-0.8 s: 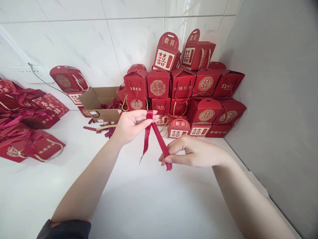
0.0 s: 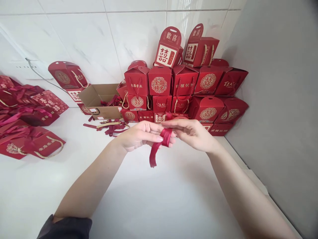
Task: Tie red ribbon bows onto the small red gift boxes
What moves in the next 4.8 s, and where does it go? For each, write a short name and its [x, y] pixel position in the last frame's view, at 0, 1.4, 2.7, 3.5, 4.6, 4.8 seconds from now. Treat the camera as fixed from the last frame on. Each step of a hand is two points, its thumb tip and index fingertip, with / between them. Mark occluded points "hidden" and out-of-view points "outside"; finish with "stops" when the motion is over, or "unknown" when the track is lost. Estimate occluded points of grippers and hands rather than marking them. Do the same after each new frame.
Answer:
red satin ribbon: [165, 137] [155, 127] [293, 136] [200, 146] [195, 154] [191, 155]
small red gift box with rope handles: [178, 120] [178, 120] [181, 127] [165, 155] stops
left hand: [165, 141]/[174, 137] [159, 125]/[163, 119] [179, 123]/[176, 116] [167, 151]/[174, 141] [155, 137]/[156, 141] [156, 134]/[157, 136]
right hand: [173, 132]/[165, 131] [196, 128]/[193, 134] [286, 100]/[285, 102] [197, 143]/[207, 153] [182, 141]/[181, 146] [173, 140]/[167, 142]

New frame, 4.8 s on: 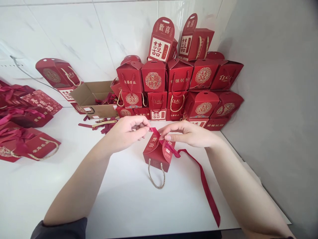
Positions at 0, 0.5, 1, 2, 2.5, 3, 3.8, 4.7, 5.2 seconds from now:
red satin ribbon: [185, 151] [183, 153] [181, 152] [180, 152] [175, 155] [168, 147] [147, 137] [150, 144] [156, 123]
small red gift box with rope handles: [159, 152] [158, 152] [158, 153] [158, 153] [158, 153] [152, 158] stops
left hand: [150, 132]/[151, 134] [149, 138]/[153, 138] [147, 139]/[153, 138] [148, 139]/[155, 134] [150, 134]/[153, 137] [129, 117]/[128, 119] [86, 101]/[82, 108] [67, 92]/[69, 101] [154, 123]/[150, 119]
right hand: [166, 138]/[162, 140] [159, 134]/[162, 138] [157, 135]/[157, 138] [158, 135]/[158, 138] [156, 136]/[152, 139] [172, 132]/[175, 137] [183, 132]/[176, 131] [216, 117]/[210, 122] [179, 119]/[187, 105]

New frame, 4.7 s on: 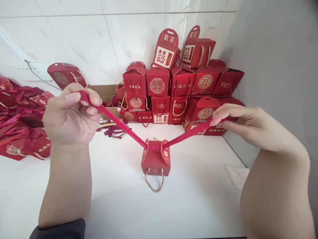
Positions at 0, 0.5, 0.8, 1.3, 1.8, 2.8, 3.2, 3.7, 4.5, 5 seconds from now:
red satin ribbon: [155, 146] [161, 126] [162, 136] [161, 136] [159, 138] [160, 140] [183, 131] [200, 129] [184, 119] [177, 143]
small red gift box with rope handles: [156, 159] [156, 159] [156, 159] [156, 159] [156, 159] [156, 159] [157, 160] [175, 163] stops
left hand: [83, 96]/[84, 104] [159, 126]/[155, 122] [167, 133]/[162, 132] [165, 130]/[161, 131] [166, 133]/[160, 133] [167, 138]/[163, 128] [162, 162]/[170, 147] [173, 162]/[175, 150] [174, 159]/[179, 158] [175, 157]/[178, 156]
right hand: [218, 122]/[213, 126] [183, 122]/[191, 109] [166, 135]/[168, 120] [166, 129]/[169, 118] [164, 138]/[163, 122] [168, 129]/[163, 120] [228, 100]/[231, 84] [240, 92]/[241, 79] [197, 81]/[189, 71] [182, 138]/[185, 151]

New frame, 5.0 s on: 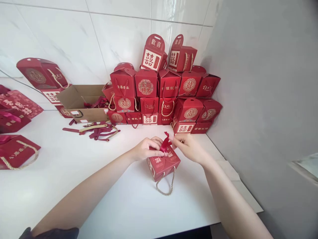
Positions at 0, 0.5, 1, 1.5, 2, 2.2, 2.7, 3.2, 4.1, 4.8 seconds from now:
red satin ribbon: [166, 143] [163, 143] [169, 146] [159, 157] [152, 158] [156, 156] [165, 152] [165, 155] [169, 156] [168, 155]
small red gift box with rope handles: [163, 163] [164, 161] [164, 162] [166, 157] [165, 157] [163, 162] [165, 162] [163, 162] [163, 160] [164, 159]
left hand: [165, 156]/[167, 155] [165, 156]/[166, 156] [166, 156]/[167, 156] [167, 149]/[159, 157] [167, 155]/[161, 160] [167, 154]/[165, 158] [166, 154]/[168, 157] [163, 155]/[166, 156] [164, 147]/[167, 149] [163, 147]/[165, 148]
right hand: [171, 137]/[173, 149] [165, 153]/[160, 145] [184, 132]/[181, 134] [139, 189]/[140, 195] [129, 205]/[128, 198] [166, 141]/[164, 147] [170, 154]/[178, 151] [173, 159]/[170, 161] [169, 146]/[165, 147] [171, 148]/[168, 146]

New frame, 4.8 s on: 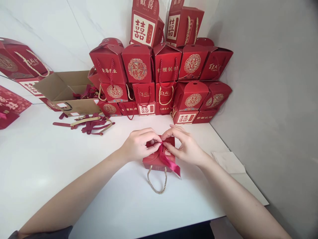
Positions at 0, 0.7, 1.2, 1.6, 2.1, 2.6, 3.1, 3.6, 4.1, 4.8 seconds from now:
red satin ribbon: [163, 151] [164, 152] [165, 150] [164, 147] [170, 141] [165, 143] [160, 147] [159, 147] [157, 149] [159, 145]
left hand: [159, 142]/[161, 144] [160, 144]/[162, 146] [160, 145]/[162, 146] [160, 144]/[162, 146] [160, 145]/[162, 146] [159, 145]/[156, 136] [150, 149]/[141, 150] [147, 152]/[140, 155] [142, 157]/[141, 156] [156, 144]/[158, 146]
right hand: [168, 143]/[163, 141] [171, 143]/[162, 139] [175, 141]/[168, 133] [170, 142]/[165, 137] [184, 150]/[178, 139] [172, 141]/[173, 138] [176, 144]/[178, 141] [174, 143]/[178, 143] [177, 147]/[178, 144] [174, 145]/[176, 149]

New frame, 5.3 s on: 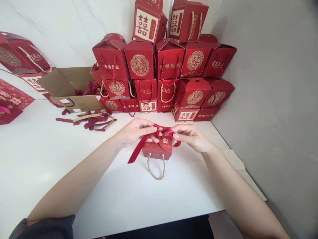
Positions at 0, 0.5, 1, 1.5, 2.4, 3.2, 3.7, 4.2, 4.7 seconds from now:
red satin ribbon: [160, 132] [160, 136] [157, 138] [159, 136] [155, 134] [155, 140] [155, 141] [156, 140] [158, 139]
left hand: [158, 129]/[160, 130] [160, 143]/[163, 138] [162, 135]/[162, 142] [161, 134]/[153, 133] [157, 138]/[159, 131] [156, 132]/[155, 137] [156, 135]/[157, 137] [155, 135]/[157, 138] [157, 137]/[147, 138]
right hand: [174, 136]/[169, 135] [167, 137]/[161, 134] [162, 135]/[161, 128] [164, 132]/[162, 133] [164, 138]/[157, 137] [163, 131]/[160, 133] [160, 137]/[163, 139] [163, 132]/[160, 134] [162, 136]/[164, 137]

